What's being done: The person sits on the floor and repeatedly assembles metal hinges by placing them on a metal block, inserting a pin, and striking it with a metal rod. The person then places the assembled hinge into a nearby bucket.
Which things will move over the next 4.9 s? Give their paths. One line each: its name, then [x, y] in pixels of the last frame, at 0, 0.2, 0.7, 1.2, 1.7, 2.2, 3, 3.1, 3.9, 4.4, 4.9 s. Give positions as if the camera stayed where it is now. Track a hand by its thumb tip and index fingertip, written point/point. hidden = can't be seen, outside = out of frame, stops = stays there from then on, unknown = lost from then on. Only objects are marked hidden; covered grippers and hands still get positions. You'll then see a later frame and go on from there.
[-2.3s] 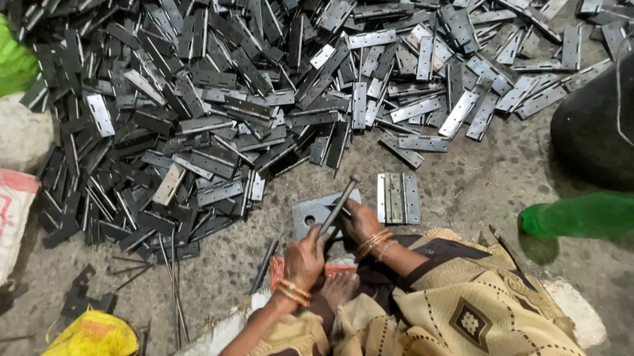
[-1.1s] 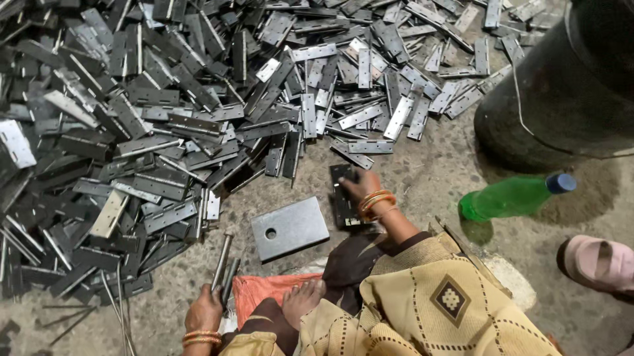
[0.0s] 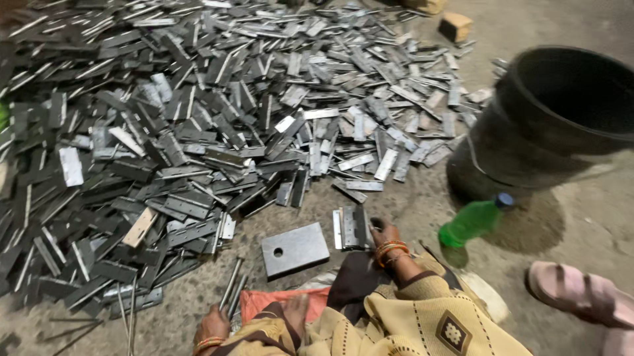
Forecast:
dark steel hinge: [299, 189] [299, 189] [299, 189] [299, 189] [299, 189] [299, 189] [297, 180] [292, 190] [268, 222] [263, 209] [270, 222]
left hand: [227, 304]/[219, 306] [228, 305]/[218, 306] [228, 318]/[217, 317] [219, 311]/[216, 307] [238, 266]/[236, 257] [285, 235]/[281, 228] [292, 207]/[288, 195] [287, 212]/[283, 206] [267, 233]/[265, 232] [268, 229]/[259, 218] [272, 242]/[264, 234]
right hand: [369, 222]/[372, 214] [368, 226]/[366, 218] [366, 225]/[363, 218] [368, 228]/[366, 224] [370, 228]/[368, 226] [356, 225]/[354, 224] [340, 233]/[338, 231] [339, 234]/[336, 231] [315, 237]/[312, 236] [312, 238]/[308, 236] [310, 246]/[307, 244]

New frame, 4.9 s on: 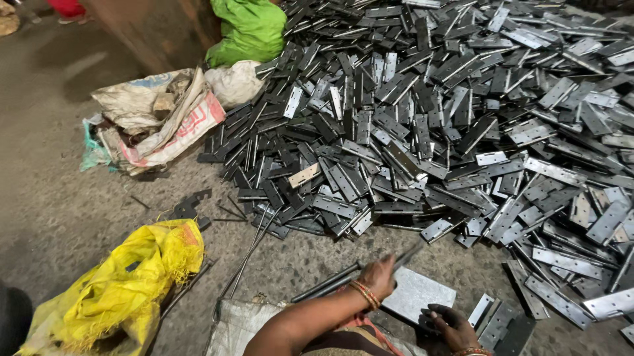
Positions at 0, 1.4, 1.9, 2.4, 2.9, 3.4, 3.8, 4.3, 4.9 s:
metal rod with bolt head: [325, 283] [325, 283] [325, 283] [325, 283] [325, 283] [339, 280] [330, 287] [329, 288] [332, 271]
dark steel hinge: [404, 257] [403, 253] [402, 251] [432, 327] [424, 318] [469, 300] [454, 297] [450, 298] [444, 299]
left hand: [392, 272]/[390, 259] [392, 274]/[387, 259] [391, 274]/[386, 257] [417, 349]/[410, 321] [408, 319]/[408, 323] [345, 283]/[343, 274] [310, 299]/[308, 289] [311, 314]/[307, 296] [320, 281]/[315, 274]
right hand: [428, 309]/[425, 303] [431, 317]/[428, 314] [432, 316]/[430, 312] [436, 308]/[435, 315] [435, 315]/[436, 318] [473, 306]/[474, 303] [459, 303]/[460, 299] [451, 304]/[451, 297] [438, 301]/[444, 287]

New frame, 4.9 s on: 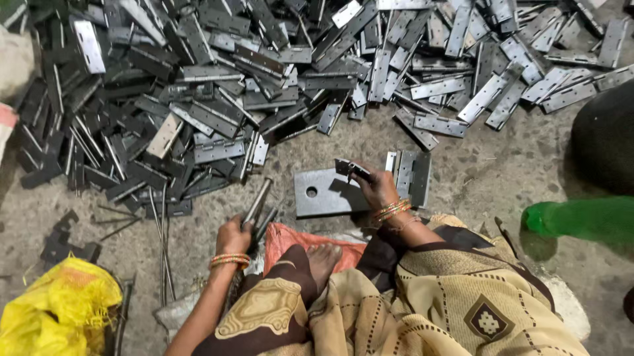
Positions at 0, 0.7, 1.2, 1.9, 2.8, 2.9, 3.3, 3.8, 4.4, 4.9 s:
metal rod with bolt head: [255, 206] [340, 173] [194, 87] [281, 123] [171, 124] [124, 146] [343, 171] [331, 159] [221, 96] [325, 165]
left hand: [252, 219]/[245, 216] [313, 196]/[318, 177] [223, 137]/[213, 108] [275, 143]/[275, 126] [212, 154]/[197, 127] [204, 170]/[185, 144] [318, 192]/[320, 174] [303, 195]/[305, 172] [254, 172]/[235, 148] [311, 179]/[310, 167]

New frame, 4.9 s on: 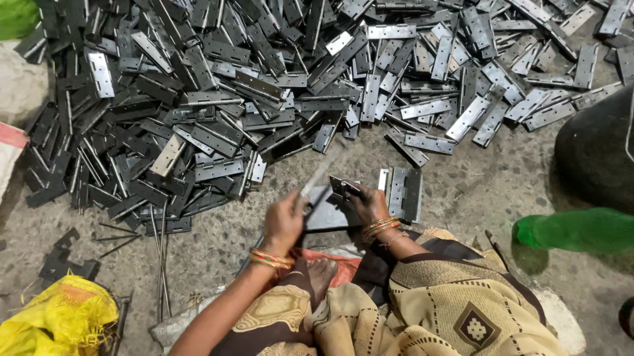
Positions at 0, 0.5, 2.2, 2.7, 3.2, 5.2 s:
metal rod with bolt head: [317, 180] [329, 192] [267, 231] stops
dark steel hinge: [405, 194] [405, 194] [403, 188] outside hidden hidden
dark steel hinge: [347, 189] [348, 197] [412, 178] outside hidden hidden
grey steel hinge: hidden hidden [421, 220] [421, 220] [421, 220] [457, 183]
left hand: [307, 195]/[306, 184] [313, 219]/[311, 202] unknown
right hand: [349, 194]/[347, 183] [347, 199]/[345, 187] [414, 178]/[426, 162] outside [488, 158]/[508, 137] [447, 181]/[445, 181]

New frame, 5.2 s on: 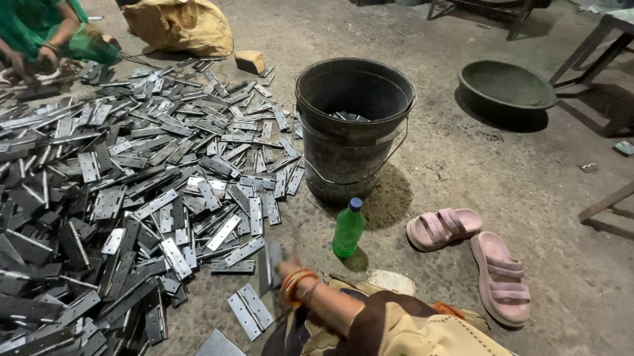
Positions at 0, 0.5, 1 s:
grey steel hinge: [269, 265] [361, 79] hidden
right hand: [277, 264]/[278, 264] [324, 79]/[338, 82] [264, 289]/[269, 273]

